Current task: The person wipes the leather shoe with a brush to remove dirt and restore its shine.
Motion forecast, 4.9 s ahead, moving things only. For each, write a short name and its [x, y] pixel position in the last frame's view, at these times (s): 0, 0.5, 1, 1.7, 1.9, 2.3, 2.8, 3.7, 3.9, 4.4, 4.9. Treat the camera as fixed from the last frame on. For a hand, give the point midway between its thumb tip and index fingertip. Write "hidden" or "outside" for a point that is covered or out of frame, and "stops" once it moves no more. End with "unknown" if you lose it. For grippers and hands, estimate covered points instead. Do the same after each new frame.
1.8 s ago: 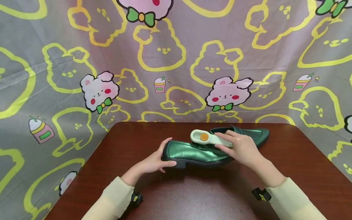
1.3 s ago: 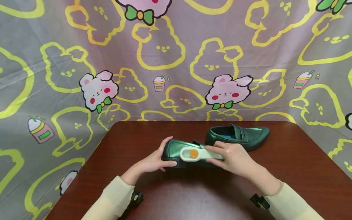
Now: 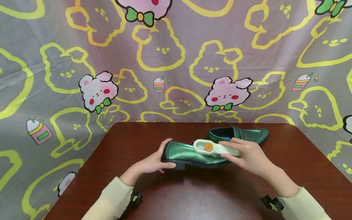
pale green brush with orange button: [217, 149] [222, 150] [220, 159] [231, 148] [222, 162] [234, 146] [227, 159] [234, 162] [242, 152] [237, 161] [249, 148]
right hand: [221, 151] [226, 151] [224, 161] [235, 152] [227, 162] [238, 150] [232, 161] [239, 165] [246, 157] [242, 163] [252, 151]

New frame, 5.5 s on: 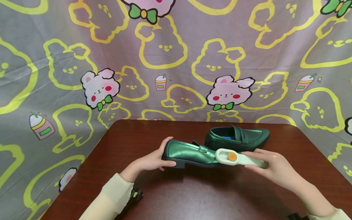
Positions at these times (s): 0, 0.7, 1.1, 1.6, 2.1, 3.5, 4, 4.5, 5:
green leather loafer: [201, 155] [201, 155] [202, 155] [201, 158] [201, 160] [197, 166] [197, 170] stops
pale green brush with orange button: [241, 159] [240, 159] [264, 152] [240, 156] [264, 155] [246, 151] [246, 150] [244, 151] [225, 153]
left hand: [174, 150] [173, 150] [173, 150] [174, 152] [174, 153] [163, 160] [163, 161] [165, 159] [168, 155]
right hand: [244, 163] [245, 163] [266, 156] [246, 159] [268, 157] [250, 154] [250, 154] [247, 155] [229, 155]

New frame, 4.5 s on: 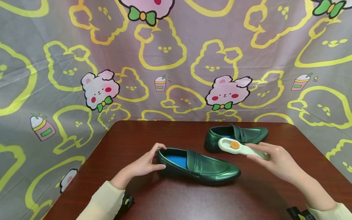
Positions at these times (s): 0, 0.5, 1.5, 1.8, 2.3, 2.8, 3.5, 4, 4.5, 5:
pale green brush with orange button: [243, 149] [225, 151] [202, 149] [208, 144] [208, 152] [211, 159] [212, 173] [210, 177] [211, 155] [208, 149]
right hand: [246, 153] [228, 154] [206, 152] [211, 148] [211, 155] [214, 159] [215, 172] [214, 175] [213, 160] [212, 152]

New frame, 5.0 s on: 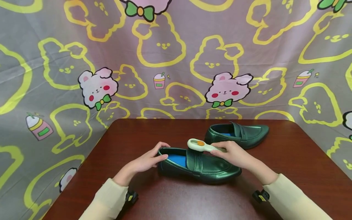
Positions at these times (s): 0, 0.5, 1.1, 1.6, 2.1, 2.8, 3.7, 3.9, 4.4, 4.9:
pale green brush with orange button: [206, 147] [212, 152] [216, 149] [216, 149] [215, 159] [215, 175] [231, 155] [228, 160] [227, 151] [225, 149]
right hand: [210, 151] [217, 155] [220, 154] [220, 152] [219, 161] [219, 176] [234, 158] [232, 161] [231, 153] [230, 153]

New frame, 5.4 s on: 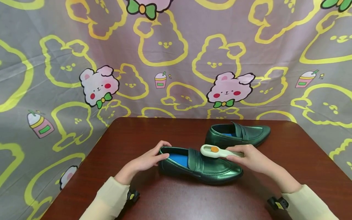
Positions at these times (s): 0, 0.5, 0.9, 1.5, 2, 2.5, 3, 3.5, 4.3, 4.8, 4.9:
pale green brush with orange button: [222, 153] [228, 159] [233, 153] [234, 158] [224, 174] [234, 164] [239, 163] [234, 165] [244, 158] [248, 169] [250, 165]
right hand: [226, 154] [232, 159] [236, 156] [237, 162] [228, 175] [237, 167] [241, 165] [238, 167] [248, 161] [252, 168] [254, 167]

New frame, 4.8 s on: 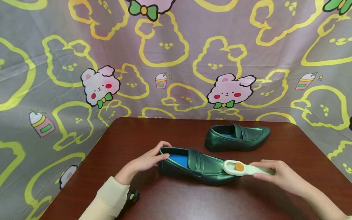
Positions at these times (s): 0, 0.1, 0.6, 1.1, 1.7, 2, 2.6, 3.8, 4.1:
pale green brush with orange button: [248, 169] [250, 166] [252, 173] [261, 165] [236, 179] [263, 171] [266, 173] [257, 156] [254, 156]
right hand: [252, 169] [254, 168] [257, 174] [265, 168] [241, 179] [266, 171] [269, 173] [260, 159] [258, 158]

